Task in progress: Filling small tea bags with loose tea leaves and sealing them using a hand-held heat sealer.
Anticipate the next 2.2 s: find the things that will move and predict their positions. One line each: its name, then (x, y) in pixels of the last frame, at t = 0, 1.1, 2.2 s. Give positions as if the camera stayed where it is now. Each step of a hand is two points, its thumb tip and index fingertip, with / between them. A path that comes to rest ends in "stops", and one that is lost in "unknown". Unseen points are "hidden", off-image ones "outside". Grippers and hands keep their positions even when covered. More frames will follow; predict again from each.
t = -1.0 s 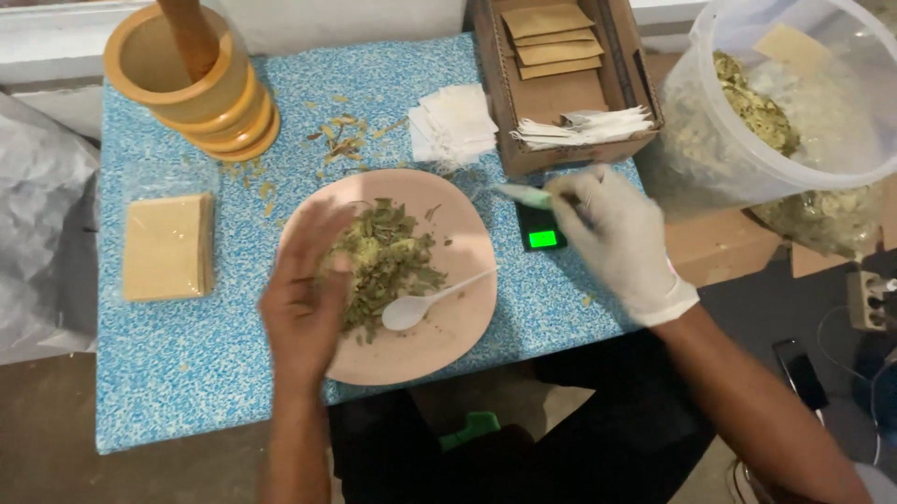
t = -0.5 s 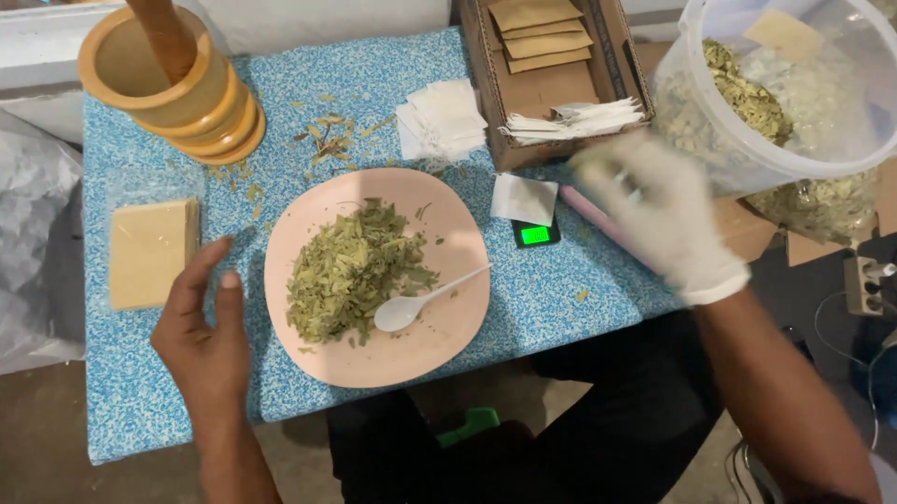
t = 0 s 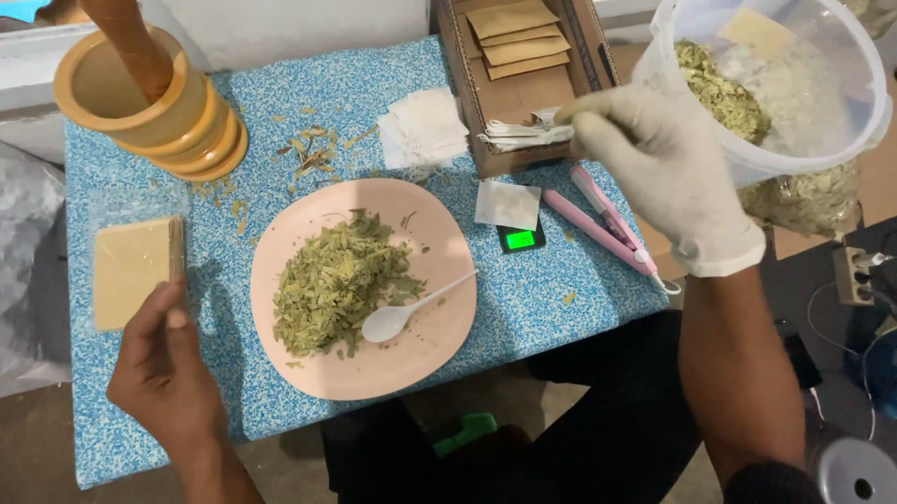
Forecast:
small white tea bag: (507, 204) (501, 201) (487, 203)
left hand: (177, 311)/(170, 291) (148, 338)/(144, 320) (142, 346)/(137, 328)
right hand: (583, 115)/(557, 123) (517, 191)/(521, 175) (481, 236)/(490, 185)

